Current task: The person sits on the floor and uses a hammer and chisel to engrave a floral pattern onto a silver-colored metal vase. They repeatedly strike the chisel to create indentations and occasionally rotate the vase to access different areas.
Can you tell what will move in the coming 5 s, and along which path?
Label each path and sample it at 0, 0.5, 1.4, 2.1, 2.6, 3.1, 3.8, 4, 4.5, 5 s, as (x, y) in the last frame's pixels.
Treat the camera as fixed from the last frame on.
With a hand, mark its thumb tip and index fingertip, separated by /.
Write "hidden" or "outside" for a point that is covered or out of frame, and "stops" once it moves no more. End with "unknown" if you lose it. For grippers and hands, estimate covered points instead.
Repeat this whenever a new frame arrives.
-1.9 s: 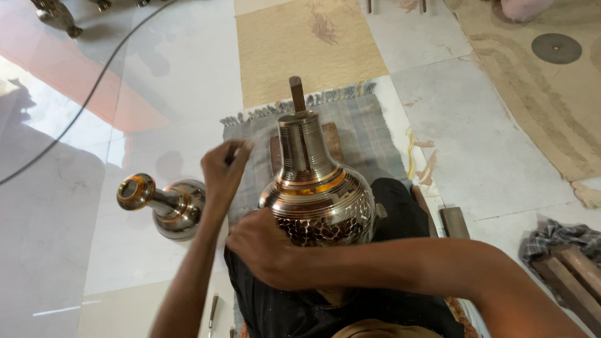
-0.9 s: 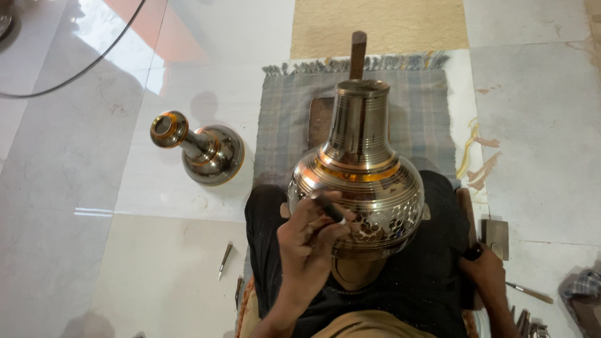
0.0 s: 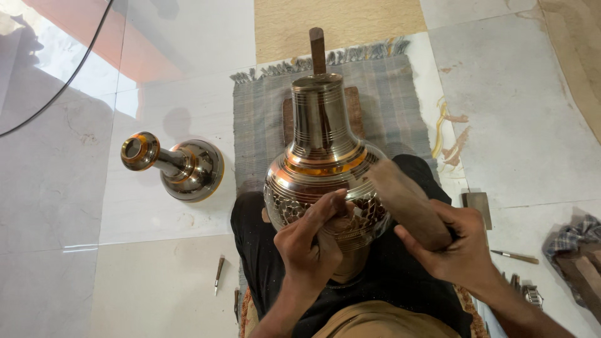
wooden mallet stick: (411, 207) (417, 190) (399, 207) (394, 206) (420, 206) (430, 204) (472, 226) (479, 213) (444, 190) (428, 250)
small metal chisel: (338, 207) (351, 211) hidden hidden hidden hidden (379, 220) (369, 210) (330, 200) (302, 218)
left hand: (329, 214)/(336, 192) (329, 225)/(343, 195) (325, 229)/(338, 214) (332, 237)/(337, 227) (330, 234)/(345, 209) (332, 237)/(349, 208) (341, 227)/(365, 211) (334, 230)/(360, 195) (324, 208)/(329, 185) (310, 221)/(304, 203)
right hand: (400, 232)/(412, 227) (440, 225)/(443, 205) (450, 225)/(448, 198) (449, 231)/(451, 205) (458, 234)/(458, 210) (482, 240)/(478, 220) (497, 254)/(494, 232) (490, 236)/(494, 221) (492, 226)/(483, 208) (408, 293)/(413, 273)

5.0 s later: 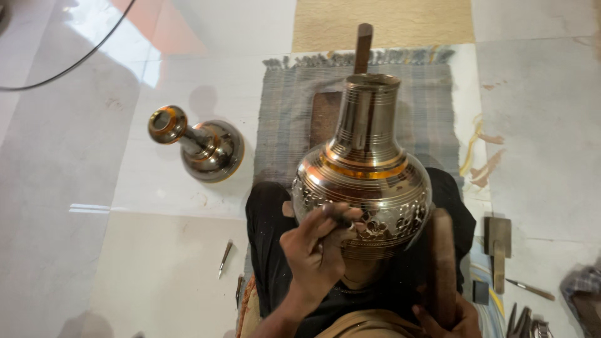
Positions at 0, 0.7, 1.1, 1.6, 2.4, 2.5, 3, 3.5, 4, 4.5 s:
wooden mallet stick: (443, 268) (381, 253) (383, 245) (396, 244) (415, 241) (427, 249) (450, 195) (458, 176) (414, 206) (415, 224)
small metal chisel: (339, 218) hidden hidden hidden hidden hidden (367, 231) (366, 229) hidden hidden
left hand: (346, 222)/(344, 203) (360, 256)/(351, 242) (348, 248)/(354, 250) (347, 245)/(358, 240) (356, 248)/(356, 247) (354, 250)/(360, 245) (344, 242)/(355, 223) (342, 231)/(356, 215) (349, 243)/(362, 229) (355, 243)/(364, 241)
right hand: (417, 307)/(423, 288) (471, 277)/(459, 237) (478, 271)/(466, 227) (487, 272)/(483, 242) (505, 275)/(495, 240) (498, 275)/(492, 244) (499, 255)/(486, 218) (447, 243)/(457, 219) (475, 250)/(471, 222) (498, 258)/(492, 232)

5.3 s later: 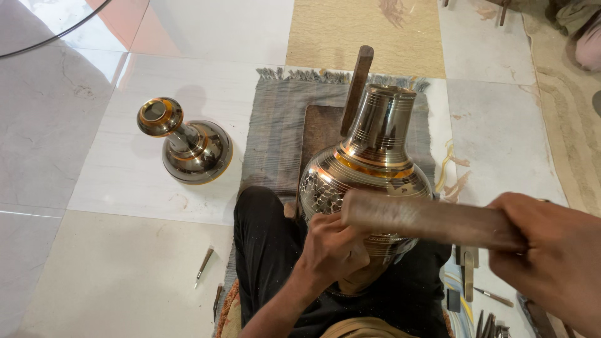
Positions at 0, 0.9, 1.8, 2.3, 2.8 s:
wooden mallet stick: (434, 221) (512, 187) (466, 196) (465, 194) (427, 219)
small metal chisel: hidden (398, 211) (391, 218) (388, 222) hidden
left hand: (361, 232)/(379, 220) (362, 221)/(388, 198) (359, 217)/(377, 199) (354, 223)/(374, 209) (355, 237)/(366, 229)
right hand: (502, 258)/(494, 236) (479, 230)/(487, 215) (500, 228)/(498, 208) (469, 239)/(473, 218) (492, 254)/(477, 223)

